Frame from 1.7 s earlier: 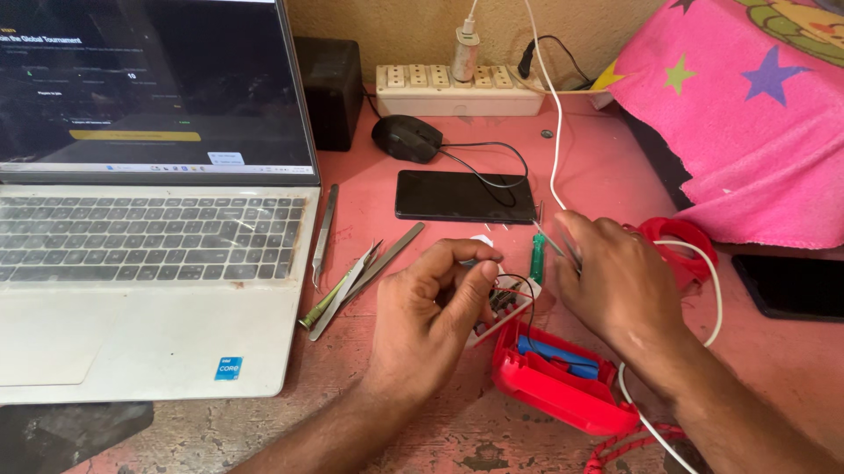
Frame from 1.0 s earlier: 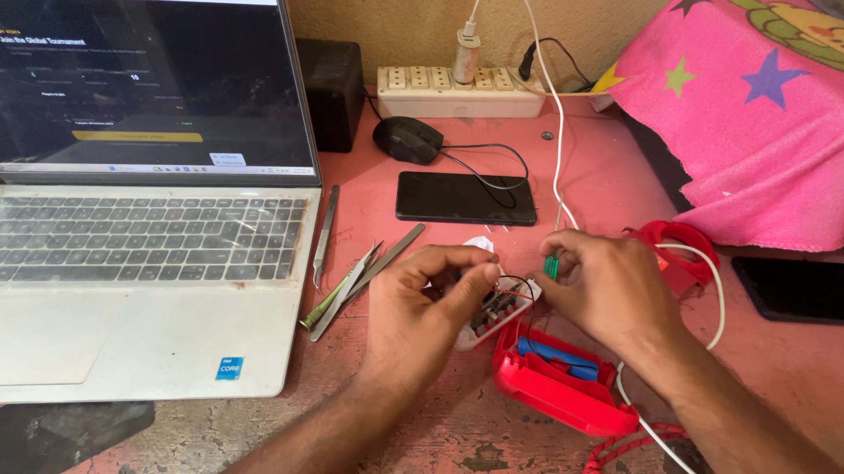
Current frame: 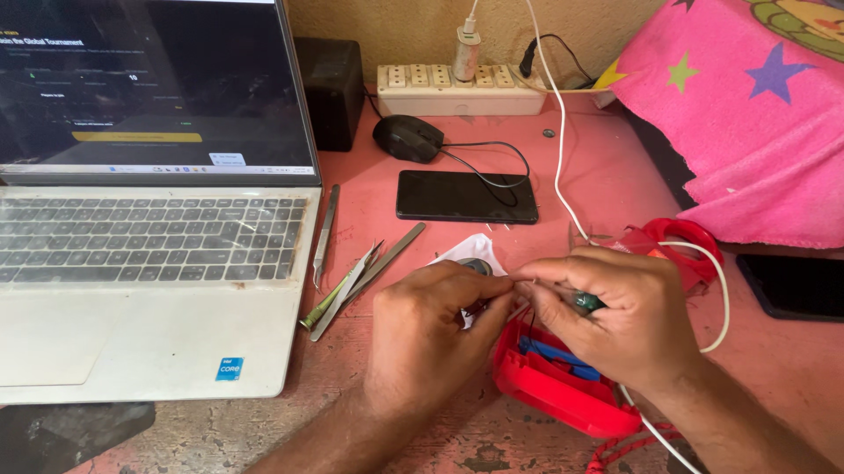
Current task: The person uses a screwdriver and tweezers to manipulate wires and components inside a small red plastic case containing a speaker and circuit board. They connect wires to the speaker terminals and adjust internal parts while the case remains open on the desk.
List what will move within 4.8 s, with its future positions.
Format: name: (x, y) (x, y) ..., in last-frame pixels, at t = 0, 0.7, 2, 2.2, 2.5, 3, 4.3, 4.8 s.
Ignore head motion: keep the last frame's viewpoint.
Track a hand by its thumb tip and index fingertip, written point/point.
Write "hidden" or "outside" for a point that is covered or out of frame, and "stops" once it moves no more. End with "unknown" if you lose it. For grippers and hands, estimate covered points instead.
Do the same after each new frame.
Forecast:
green-handled screwdriver: (575, 298) (542, 290) (550, 276) (558, 281) (563, 284) (563, 275) (552, 276) (546, 278)
round speaker driver with black tape: (475, 267) (475, 267) (475, 267) (475, 267) (475, 267) (475, 267) (485, 297) (478, 295)
white plastic housing with circuit board: (477, 276) (489, 283) (501, 287) (503, 288) (496, 289) (480, 291) (497, 316) (498, 317)
left hand: (509, 295)/(507, 279) (494, 281)/(499, 272) (501, 287)/(515, 280) (504, 283)/(511, 281) (494, 275)/(500, 266) (464, 258)/(454, 226) (495, 300)/(495, 278) (502, 302)/(490, 290)
right hand: (527, 286)/(527, 264) (522, 274)/(519, 251) (529, 277)/(523, 248) (529, 276)/(528, 254) (533, 281)/(531, 262) (532, 278)/(531, 264) (527, 293)/(517, 296) (528, 296)/(522, 299)

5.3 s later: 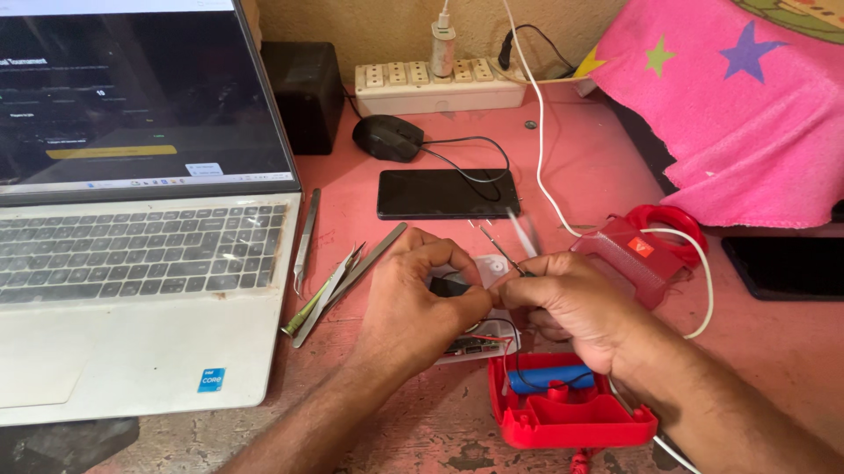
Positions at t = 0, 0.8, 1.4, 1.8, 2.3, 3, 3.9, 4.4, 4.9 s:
green-handled screwdriver: (520, 270) (519, 269) (524, 267) (526, 269) (527, 270) (535, 262) (512, 296) (510, 290) (511, 280)
left hand: (481, 301)/(470, 292) (483, 298)/(464, 294) (478, 295)/(462, 291) (477, 294)/(460, 291) (476, 288)/(476, 274) (477, 282)/(474, 276) (458, 289)/(472, 275) (460, 271)/(466, 275) (465, 281)/(481, 269)
right hand: (503, 289)/(499, 301) (502, 286)/(505, 301) (496, 285)/(497, 292) (498, 285)/(494, 292) (500, 283)/(493, 285) (507, 271)/(493, 274) (495, 269)/(497, 250) (492, 271)/(485, 250) (486, 265)/(509, 259)

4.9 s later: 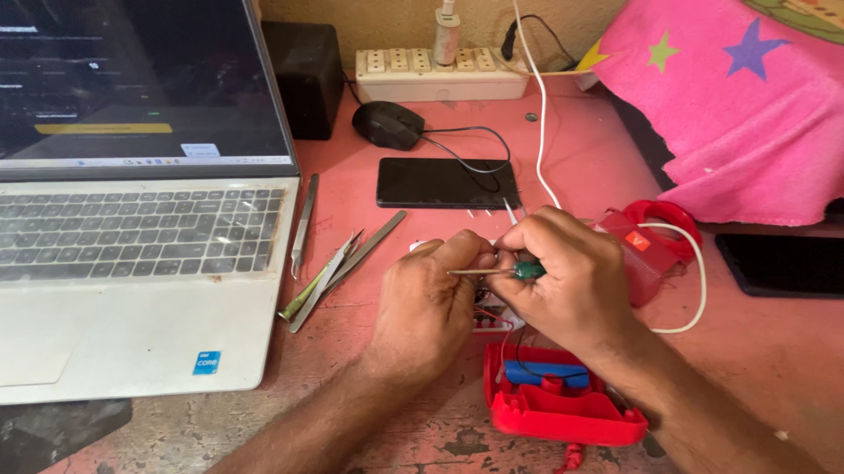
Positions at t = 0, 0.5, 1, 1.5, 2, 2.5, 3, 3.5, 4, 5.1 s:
green-handled screwdriver: (517, 270) (721, 145) (598, 217) (616, 224) (581, 239) (553, 239) (552, 249) (551, 265) stops
round speaker driver with black tape: hidden (484, 272) (492, 279) (492, 280) (485, 266) (477, 266) (477, 266) (488, 293) (498, 302) (530, 275)
white plastic housing with circuit board: (492, 303) (490, 290) (499, 291) (494, 292) (486, 279) (476, 279) (476, 279) (476, 279) (493, 320) (492, 310)
left hand: (471, 270)/(487, 258) (487, 276)/(489, 285) (485, 271)/(483, 286) (486, 271)/(479, 287) (462, 259)/(469, 265) (447, 262)/(448, 243) (433, 254)/(433, 256) (464, 278)/(462, 280) (468, 274)/(472, 276) (457, 284)/(457, 280)
right hand: (492, 254)/(516, 248) (658, 136)/(659, 145) (549, 226)/(546, 205) (563, 218)/(561, 214) (537, 240)/(529, 238) (550, 252)/(554, 223) (492, 307)/(492, 246) (534, 289)/(495, 264) (522, 332)/(476, 275) (542, 314)/(532, 242)

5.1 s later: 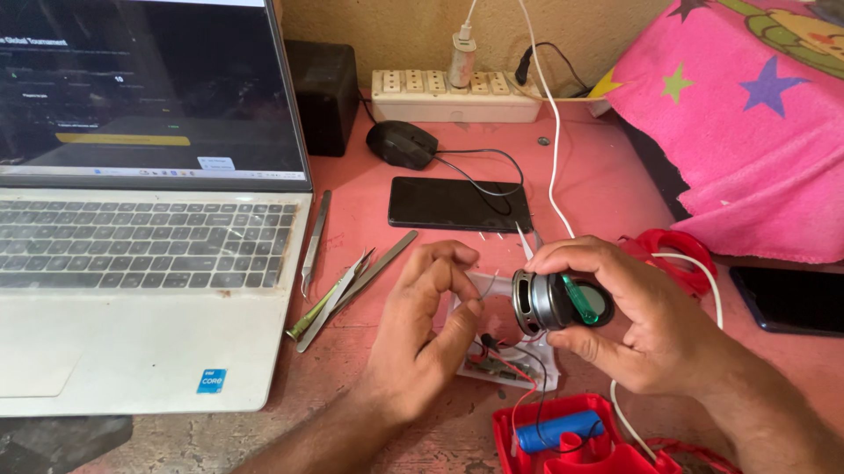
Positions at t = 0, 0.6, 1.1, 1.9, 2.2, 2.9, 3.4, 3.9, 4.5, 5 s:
round speaker driver with black tape: (543, 302) (548, 272) (530, 289) (506, 279) (492, 272) (473, 259) (477, 261) stops
white plastic housing with circuit board: (504, 336) (521, 333) (513, 358) stops
left hand: (469, 307)/(469, 304) (510, 348)/(512, 337) (477, 322)/(467, 325) (501, 320)/(503, 316) (490, 303)/(496, 301) (474, 294)/(476, 258) (473, 301)/(477, 262) (477, 302)/(484, 267) stops
right hand: (555, 341)/(546, 269) (537, 280)/(542, 251) (520, 281)/(521, 262) (510, 288)/(524, 261) (521, 304)/(515, 282) (511, 308)/(508, 279) (503, 304)/(501, 287) stops

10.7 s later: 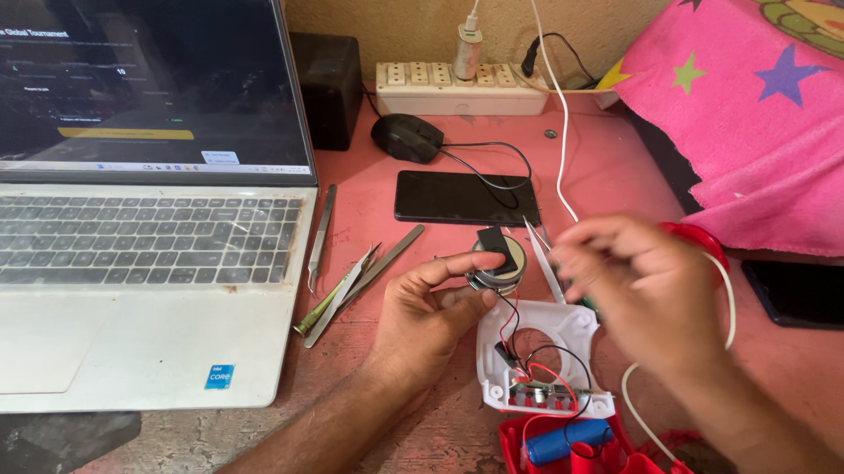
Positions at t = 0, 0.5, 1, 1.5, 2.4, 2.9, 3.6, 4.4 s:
green-handled screwdriver: (578, 290) (565, 267) (577, 257) (545, 246) stops
straight steel tweezers: (545, 261) (545, 261) (544, 261) (672, 190) (583, 257) (577, 266) (575, 270) (570, 280)
right hand: (566, 254)/(565, 241) (567, 280)/(568, 252) (595, 281)/(529, 265) (657, 197)/(646, 193) (557, 283)/(583, 243) (550, 286)/(574, 256) (548, 289)/(575, 262) (544, 297)/(573, 270)

